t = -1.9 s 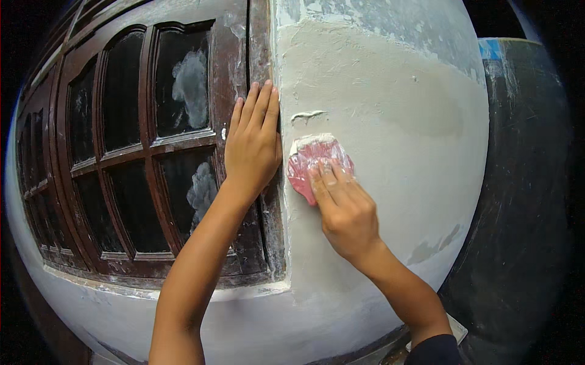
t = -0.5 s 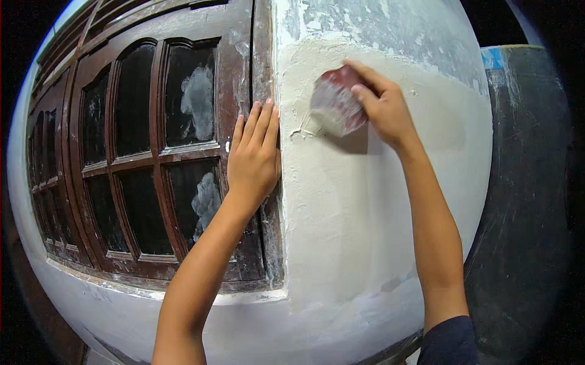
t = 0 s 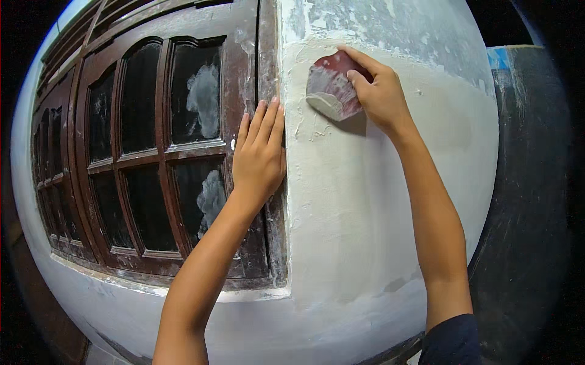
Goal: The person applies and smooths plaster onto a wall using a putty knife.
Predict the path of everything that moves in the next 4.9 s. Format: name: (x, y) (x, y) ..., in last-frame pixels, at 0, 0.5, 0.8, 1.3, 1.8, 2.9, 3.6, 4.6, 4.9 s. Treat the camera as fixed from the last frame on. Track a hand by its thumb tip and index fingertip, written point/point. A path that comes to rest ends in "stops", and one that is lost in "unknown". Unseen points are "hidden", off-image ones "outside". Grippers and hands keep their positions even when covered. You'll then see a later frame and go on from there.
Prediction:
red plastic putty scraper: (335, 86) (352, 86) (351, 107) (359, 114) (320, 117) (391, 140) (369, 119) (364, 125) (391, 145)
right hand: (344, 80)/(332, 56) (360, 79)/(356, 58) (371, 102)/(371, 82) (373, 113)/(377, 93) (347, 113)/(352, 92) (404, 143)/(413, 131) (381, 123)/(390, 106) (382, 129)/(393, 113) (403, 146)/(413, 134)

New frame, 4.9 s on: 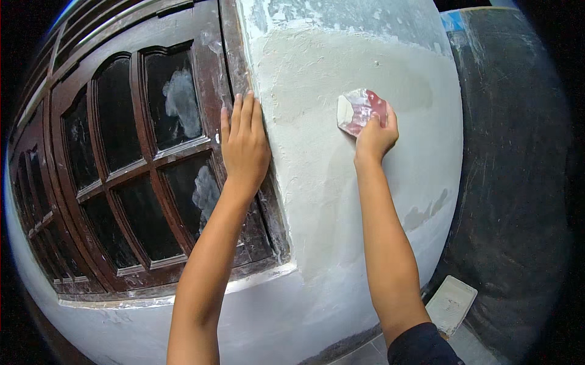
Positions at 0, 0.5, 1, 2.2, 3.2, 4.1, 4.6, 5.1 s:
red plastic putty scraper: (361, 112) (372, 122) (416, 152) (411, 193) (387, 206) (395, 201) (397, 205) (404, 217)
left hand: (255, 125)/(255, 99) (319, 146)/(333, 120) (396, 166)/(404, 150) (381, 221)/(380, 212) (385, 227)/(379, 221) (387, 226)/(382, 219) (386, 227)/(381, 221) (384, 231)/(379, 224)
right hand: (373, 112)/(379, 100) (383, 121)/(387, 112) (424, 151)/(424, 145) (411, 195)/(410, 191) (391, 204)/(385, 203) (399, 202)/(393, 198) (398, 202)/(394, 203) (403, 213)/(400, 215)

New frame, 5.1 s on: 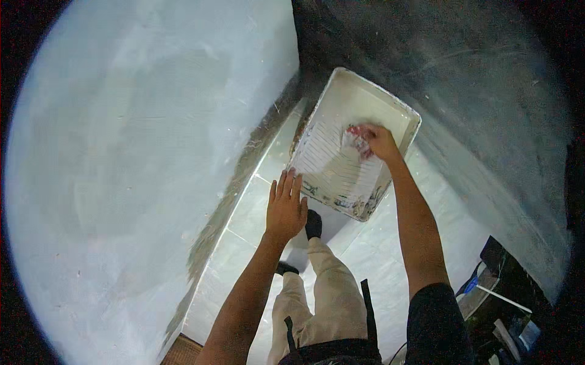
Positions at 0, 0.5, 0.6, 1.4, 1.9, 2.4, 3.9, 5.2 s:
red plastic putty scraper: (357, 140) (315, 140) (299, 133) (292, 217) outside hidden hidden hidden
left hand: (302, 199)/(297, 175) (247, 201)/(236, 169) (229, 205)/(217, 170) (206, 308)/(169, 341) unknown
right hand: (359, 132)/(353, 127) (327, 143)/(323, 130) (318, 138)/(314, 118) (350, 245)/(337, 132) outside unknown

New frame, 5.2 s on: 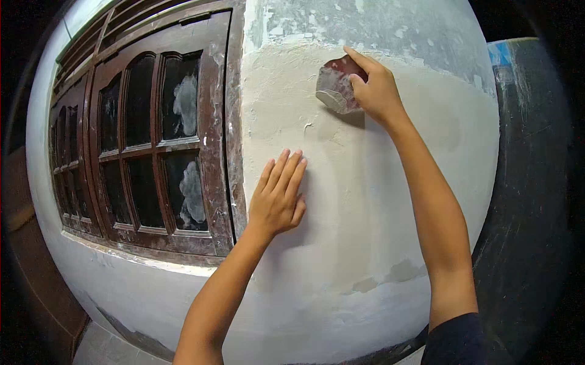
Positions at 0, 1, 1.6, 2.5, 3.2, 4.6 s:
red plastic putty scraper: (340, 85) (331, 117) (321, 111) (353, 117) (353, 131) (367, 146)
right hand: (355, 78)/(346, 51) (355, 96)/(347, 70) (339, 95)/(329, 70) (367, 112)/(366, 88) (362, 131)/(375, 112) (372, 150)/(385, 140)

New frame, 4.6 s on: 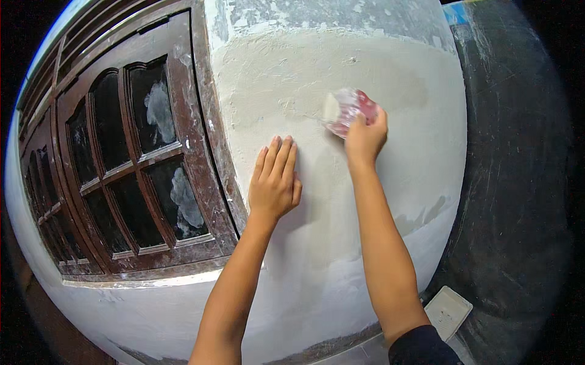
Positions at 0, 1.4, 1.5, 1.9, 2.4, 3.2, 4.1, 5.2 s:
red plastic putty scraper: (349, 112) (407, 199) (407, 203) (416, 230) (419, 254) (407, 257) (403, 272) (395, 198)
right hand: (355, 115)/(365, 104) (412, 197)/(410, 192) (413, 200)/(411, 195) (421, 227)/(420, 224) (420, 253)/(417, 251) (411, 256)/(407, 254) (406, 267)/(403, 267) (401, 205)/(398, 192)

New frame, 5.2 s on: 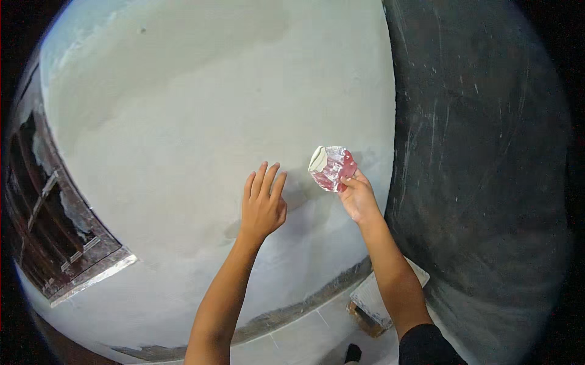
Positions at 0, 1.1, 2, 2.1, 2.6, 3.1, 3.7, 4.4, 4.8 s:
red plastic putty scraper: (332, 168) (311, 185) (229, 205) (230, 206) (221, 205) (227, 208) (224, 216) (249, 194) (257, 209)
left hand: (276, 200)/(283, 174) (257, 216)/(235, 189) (175, 230)/(164, 202) (175, 228)/(165, 201) (175, 218)/(163, 189) (179, 217)/(167, 189) (183, 214)/(169, 188) stops
right hand: (341, 178)/(340, 159) (326, 193)/(317, 180) (245, 221)/(229, 207) (243, 223)/(228, 209) (233, 225)/(220, 212) (237, 227)/(224, 214) (231, 236)/(217, 221) (265, 207)/(250, 195) (273, 222)/(258, 211)

